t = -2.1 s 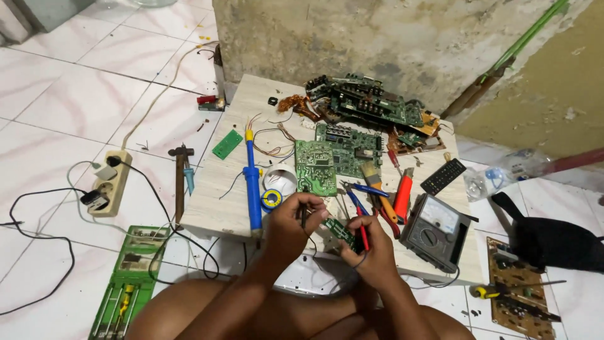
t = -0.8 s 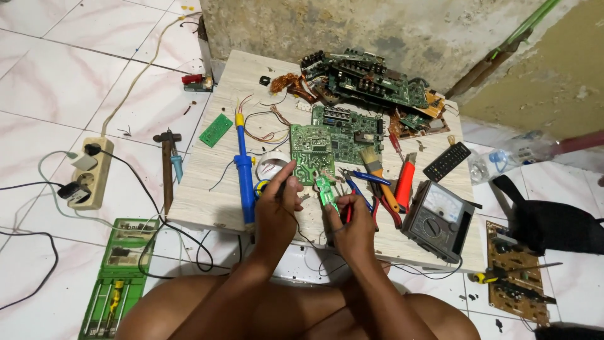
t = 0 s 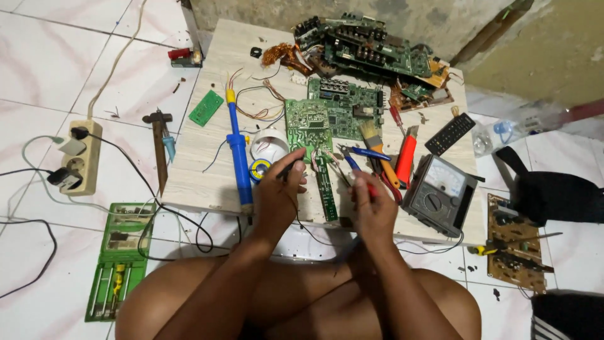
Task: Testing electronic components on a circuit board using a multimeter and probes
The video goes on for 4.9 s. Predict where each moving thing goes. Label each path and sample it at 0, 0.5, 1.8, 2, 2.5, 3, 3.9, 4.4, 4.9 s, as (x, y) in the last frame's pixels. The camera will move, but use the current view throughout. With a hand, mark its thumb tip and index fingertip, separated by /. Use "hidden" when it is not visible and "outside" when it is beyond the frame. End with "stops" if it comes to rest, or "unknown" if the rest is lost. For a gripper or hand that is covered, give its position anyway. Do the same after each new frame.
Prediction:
red multimeter probe: (368, 188) (344, 191) (354, 190) (353, 190) (350, 191) (347, 191) (340, 192) (349, 195) (343, 193)
black multimeter probe: (286, 172) (291, 173) (309, 175) (309, 175) (309, 174) (308, 173) (302, 182) stops
left hand: (300, 163)/(302, 150) (304, 167)/(306, 155) (321, 173)/(323, 166) (323, 172)/(324, 164) (325, 172)/(324, 164) (325, 171)/(326, 165) (316, 185)/(314, 176) (319, 180)/(320, 177) (315, 176)/(317, 172)
right hand: (360, 181)/(354, 173) (321, 194)/(338, 186) (337, 181)/(338, 178) (336, 183)/(336, 180) (335, 182)/(336, 180) (334, 184)/(335, 181) (331, 190)/(330, 184) (338, 188)/(332, 184) (328, 186)/(329, 184)

